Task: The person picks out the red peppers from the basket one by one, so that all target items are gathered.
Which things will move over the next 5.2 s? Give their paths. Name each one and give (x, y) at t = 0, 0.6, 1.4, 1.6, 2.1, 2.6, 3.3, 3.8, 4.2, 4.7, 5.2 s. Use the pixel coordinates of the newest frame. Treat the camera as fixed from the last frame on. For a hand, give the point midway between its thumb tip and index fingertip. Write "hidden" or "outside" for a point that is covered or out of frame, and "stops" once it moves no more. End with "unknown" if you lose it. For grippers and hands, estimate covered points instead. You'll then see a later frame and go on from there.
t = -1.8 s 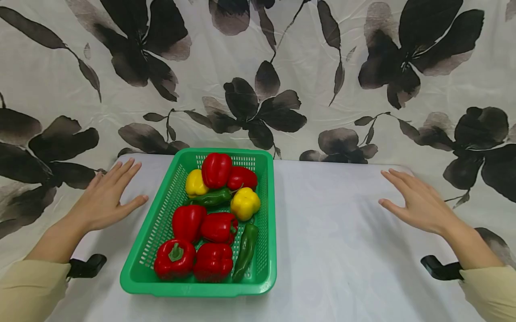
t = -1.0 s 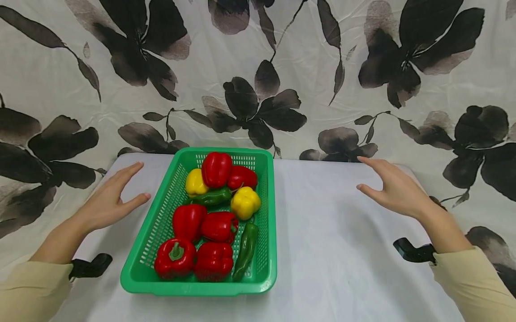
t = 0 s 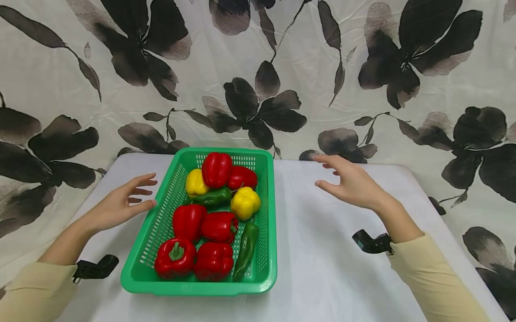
right hand: (308, 172) (284, 174) (251, 171) (244, 173) (227, 180) (215, 193) (200, 212) (199, 218) stops

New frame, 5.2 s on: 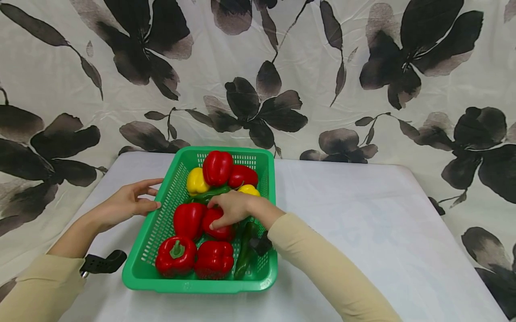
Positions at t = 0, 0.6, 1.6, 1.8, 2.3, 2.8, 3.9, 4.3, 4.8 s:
red bell pepper: (218, 224) (217, 218) (227, 189) (235, 179) (251, 161) (269, 155) (298, 154) (301, 162) (301, 168)
right hand: (204, 216) (203, 208) (219, 176) (230, 167) (252, 149) (270, 147) (295, 153) (297, 160) (295, 164)

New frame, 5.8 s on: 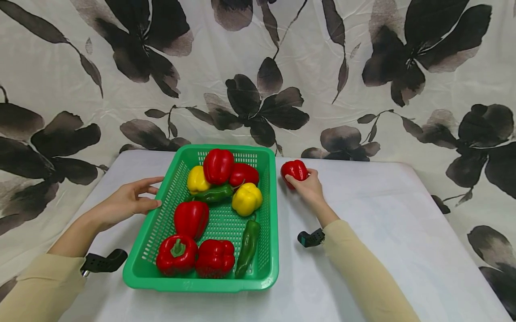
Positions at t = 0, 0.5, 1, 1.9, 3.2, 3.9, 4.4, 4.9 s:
right hand: (290, 173) (288, 175) (288, 171) (292, 173) (295, 167) (286, 166) (266, 172) (242, 175)

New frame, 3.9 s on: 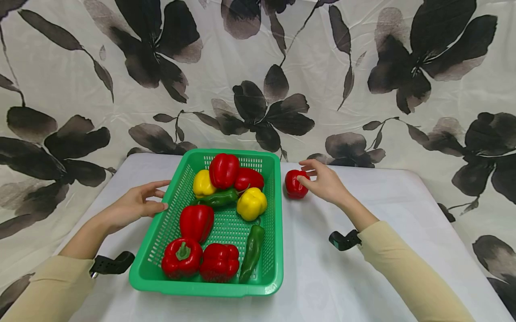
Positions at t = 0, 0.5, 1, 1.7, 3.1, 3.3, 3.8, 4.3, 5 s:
red bell pepper: (220, 262) (220, 262) (220, 262) (220, 262) (220, 262) (220, 262) (221, 263) (221, 261) (220, 233)
right hand: (291, 171) (272, 176) (248, 179) (215, 200) (199, 237) (200, 242) (202, 250) (203, 251) (207, 225)

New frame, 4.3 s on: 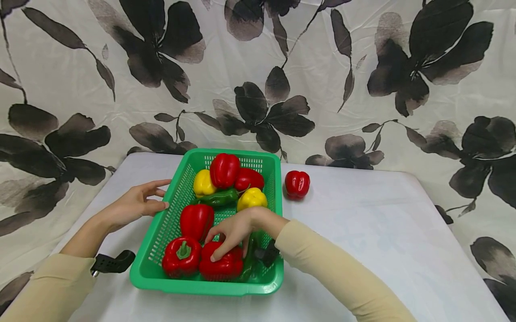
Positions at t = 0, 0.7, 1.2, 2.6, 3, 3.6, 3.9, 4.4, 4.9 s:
red bell pepper: (221, 260) (221, 233) (226, 221) (283, 179) (300, 173) (318, 172) (323, 173) (327, 176) (329, 181)
right hand: (204, 250) (209, 224) (217, 212) (277, 170) (295, 166) (314, 164) (318, 166) (323, 168) (324, 173)

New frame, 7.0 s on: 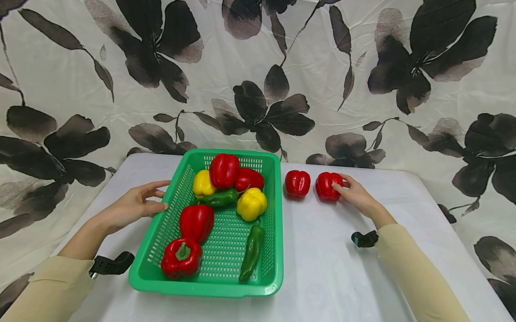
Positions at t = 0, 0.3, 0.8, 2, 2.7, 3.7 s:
right hand: (327, 180) (328, 180) (329, 180) (331, 174) (317, 164) (271, 169)

